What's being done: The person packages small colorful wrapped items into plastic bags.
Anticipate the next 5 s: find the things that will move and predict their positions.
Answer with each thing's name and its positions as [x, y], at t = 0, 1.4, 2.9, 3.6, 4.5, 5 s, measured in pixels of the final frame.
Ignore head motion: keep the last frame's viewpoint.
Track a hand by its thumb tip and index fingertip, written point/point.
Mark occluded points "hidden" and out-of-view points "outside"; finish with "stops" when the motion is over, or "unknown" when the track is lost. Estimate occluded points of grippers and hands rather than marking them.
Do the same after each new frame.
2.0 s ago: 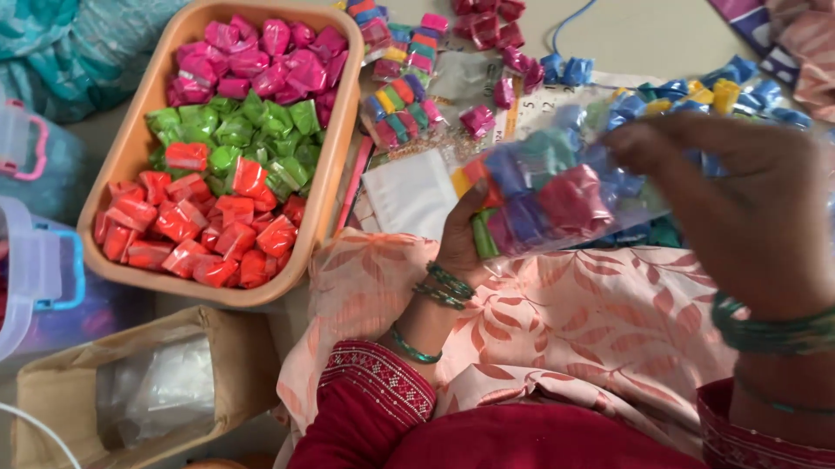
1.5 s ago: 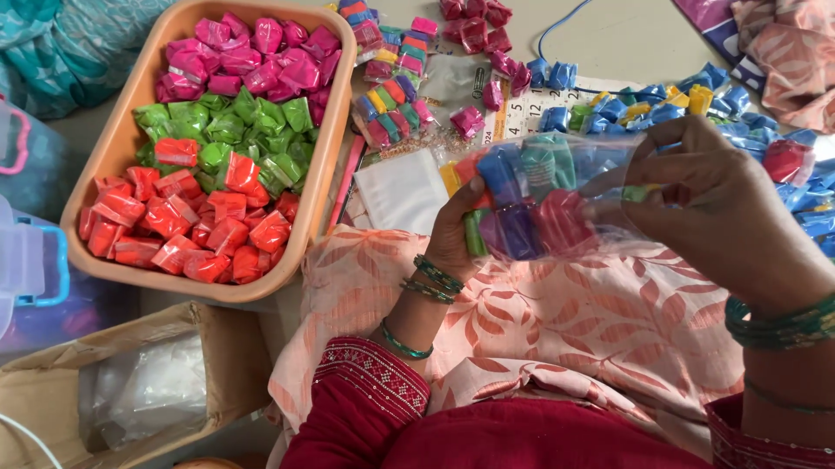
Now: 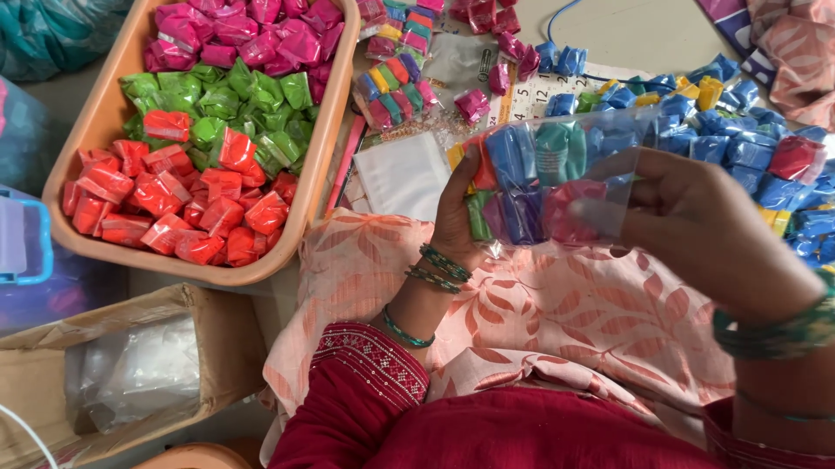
clear plastic bag of colorful packets: [548, 182] [559, 183] [551, 170] [546, 171] [560, 166] [549, 170]
left hand: [470, 149]/[509, 137] [509, 186]/[529, 160] [492, 169]/[517, 163] [491, 167]/[517, 159] [484, 167]/[515, 160] [464, 150]/[503, 135]
right hand: [590, 210]/[581, 187] [590, 169]/[584, 136] [575, 210]/[605, 128] [579, 195]/[596, 138] [712, 139]/[730, 101] [630, 167]/[627, 143]

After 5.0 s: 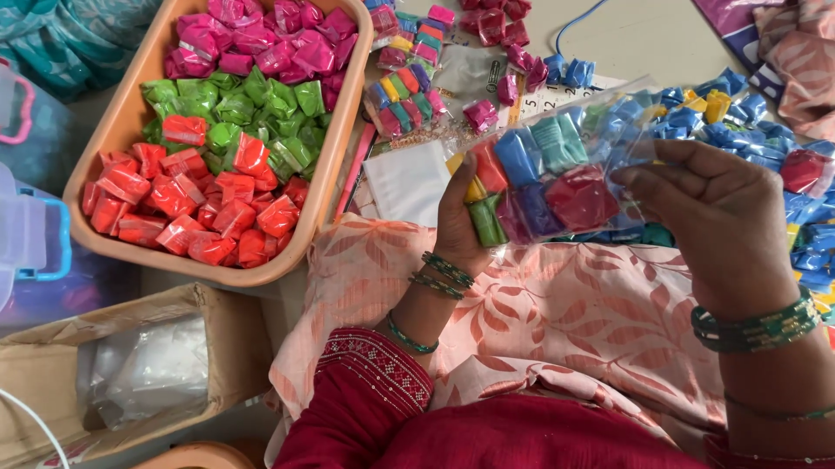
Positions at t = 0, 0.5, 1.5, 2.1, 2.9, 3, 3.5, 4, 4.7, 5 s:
clear plastic bag of colorful packets: [555, 176] [560, 165] [487, 134] [492, 142] [489, 139] [483, 141] [482, 140] [496, 144] [539, 175] [555, 173]
blue wrapped packet: hidden hidden hidden hidden [602, 134] [601, 150] [599, 177] [622, 179] [644, 149] [602, 136]
left hand: [469, 155]/[509, 140] [458, 145]/[514, 133] [405, 139]/[449, 119] [398, 141]/[434, 127] [395, 133]/[436, 126] [390, 131]/[435, 116] [392, 128]/[442, 112] [401, 135]/[449, 120] [456, 150]/[493, 137] [468, 152]/[506, 140]
right hand: [637, 173]/[634, 150] [661, 144]/[659, 125] outside/[823, 102] [580, 147]/[587, 139] [619, 138]/[620, 140] [631, 147]/[621, 145] [629, 174]/[614, 174] [644, 175]/[641, 173] [701, 128]/[689, 108] [657, 145]/[641, 127]

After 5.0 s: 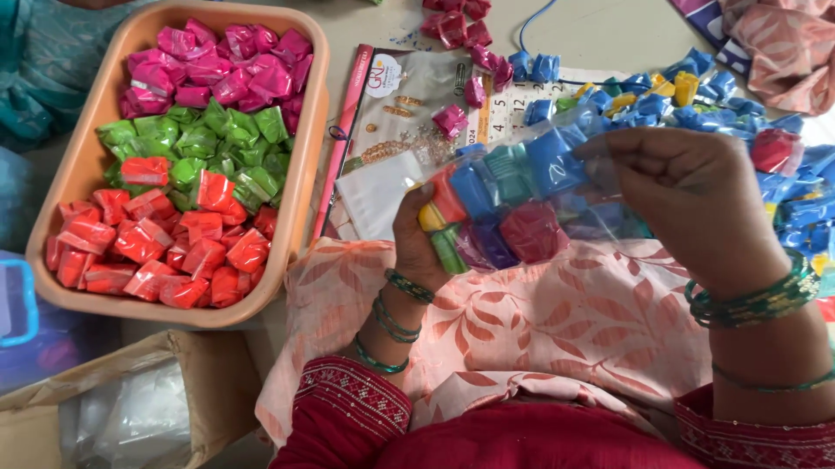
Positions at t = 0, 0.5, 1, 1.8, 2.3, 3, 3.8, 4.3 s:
clear plastic bag of colorful packets: [515, 198] [522, 208] [473, 180] [478, 183] [475, 187] [475, 187] [373, 138] [406, 154]
blue wrapped packet: [555, 160] [555, 169] [626, 163] [687, 158] [687, 158] [687, 158] hidden hidden
left hand: [428, 182]/[467, 165] [435, 183]/[474, 168] [389, 178]/[424, 163] [391, 180]/[425, 166] [388, 179]/[424, 166] [380, 170]/[430, 157] [270, 159]/[328, 124] [294, 169]/[349, 138]
right hand: [609, 166]/[592, 148] [594, 179]/[584, 159] unknown

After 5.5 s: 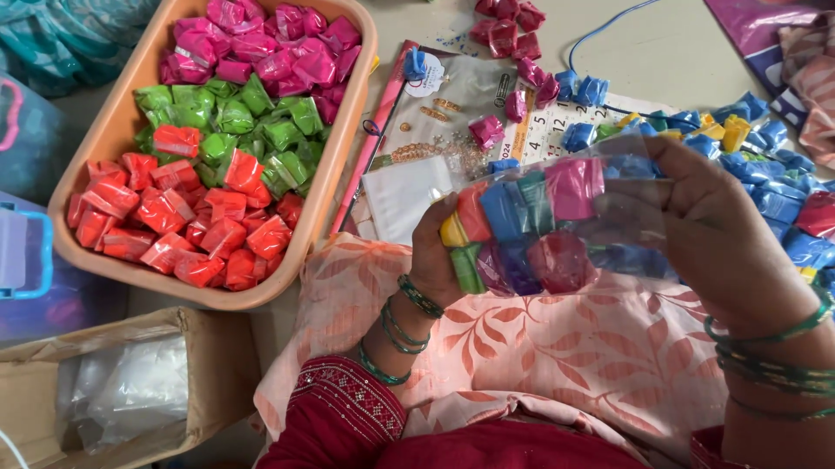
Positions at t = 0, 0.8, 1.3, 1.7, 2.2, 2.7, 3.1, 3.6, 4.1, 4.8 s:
clear plastic bag of colorful packets: [548, 221] [547, 230] [551, 231] [522, 221] [562, 210] [539, 236] [488, 204] [478, 212] [486, 224] [484, 215]
pink wrapped packet: [574, 189] [576, 189] [574, 183] [551, 152] [587, 145] [531, 179] [478, 184] [480, 200] [481, 213] [478, 216]
left hand: [450, 191]/[505, 183] [447, 202]/[513, 181] [446, 204]/[511, 182] [423, 184]/[497, 170] [456, 219]/[508, 189] [500, 238]/[513, 188] [481, 173]/[486, 151] [481, 192]/[474, 166] [467, 181]/[464, 184] [465, 180]/[460, 185]
right hand: [610, 206]/[596, 157] [627, 196]/[604, 177] [623, 198]/[605, 165] [586, 226]/[577, 179] [667, 186]/[633, 175] [591, 211]/[564, 193] [511, 197]/[495, 185] [495, 234]/[480, 221] [503, 239]/[491, 227] [494, 233]/[496, 206]

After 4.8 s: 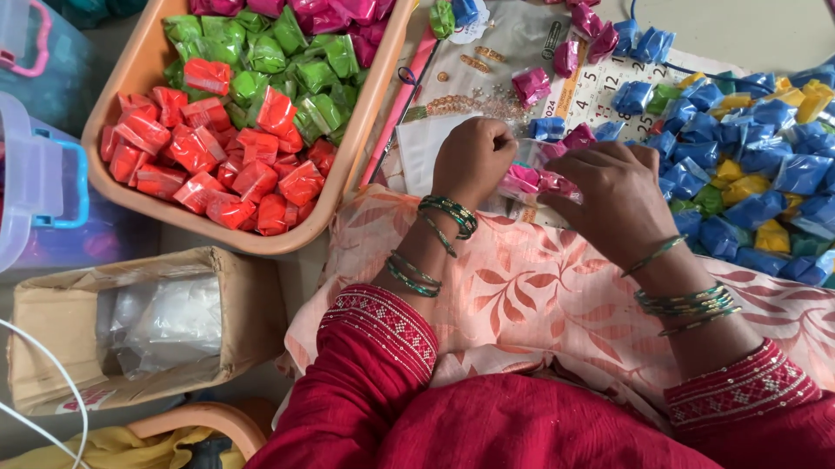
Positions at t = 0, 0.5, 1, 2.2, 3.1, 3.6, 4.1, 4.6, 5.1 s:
clear plastic bag of colorful packets: [532, 180] [541, 179] [557, 183] [582, 182] [570, 167] [572, 165] [572, 168] [579, 170] [590, 175]
pink wrapped packet: [521, 180] [519, 179] [538, 164] [564, 141] [540, 125] [541, 123] [545, 126] [549, 130] [561, 139]
left hand: [513, 140]/[505, 144] [514, 131]/[504, 136] [526, 121]/[527, 124] [569, 142]/[572, 140] [548, 120]/[548, 121] [549, 118]/[549, 120] [555, 121]/[556, 119] [564, 126]/[568, 122] [572, 133]/[575, 123]
right hand: [544, 200]/[549, 171] [541, 230]/[564, 156] [604, 154]/[574, 164] [653, 139]/[617, 149] [581, 232]/[575, 211] [583, 228]/[572, 211] [585, 217]/[572, 211] [582, 217]/[584, 191] [583, 211]/[586, 183]

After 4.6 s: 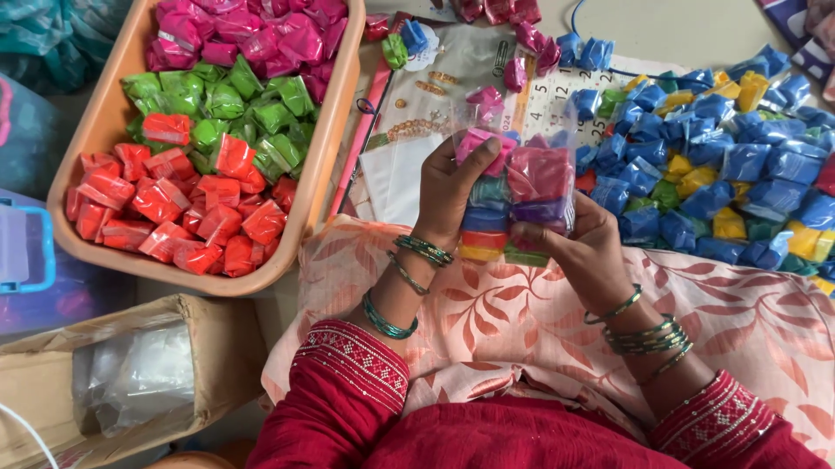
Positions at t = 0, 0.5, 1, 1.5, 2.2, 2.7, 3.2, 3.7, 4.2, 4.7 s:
clear plastic bag of colorful packets: [515, 185] [526, 189] [520, 189] [501, 201] [491, 192] [491, 195] [495, 186] [485, 187] [478, 197] [470, 193]
pink wrapped packet: [483, 150] [494, 157] [493, 175] [485, 201] [481, 192] [477, 186] [483, 176] [484, 182] [475, 192] [476, 190]
left hand: [493, 145]/[499, 140] [502, 151]/[507, 141] [507, 158]/[507, 158] [493, 164]/[496, 169] [475, 161]/[463, 166] [464, 157]/[461, 157] [467, 158]/[467, 155] [470, 162]/[466, 164] [469, 160]/[466, 163] [465, 156]/[463, 157]
right hand: [524, 229]/[525, 203] [523, 223]/[525, 196] [522, 217]/[527, 193] [505, 230]/[510, 194] [505, 214]/[509, 193] [525, 191]/[520, 183] [524, 191]/[528, 168] [504, 181]/[489, 162] [486, 190]/[472, 178] [475, 178]/[476, 177]

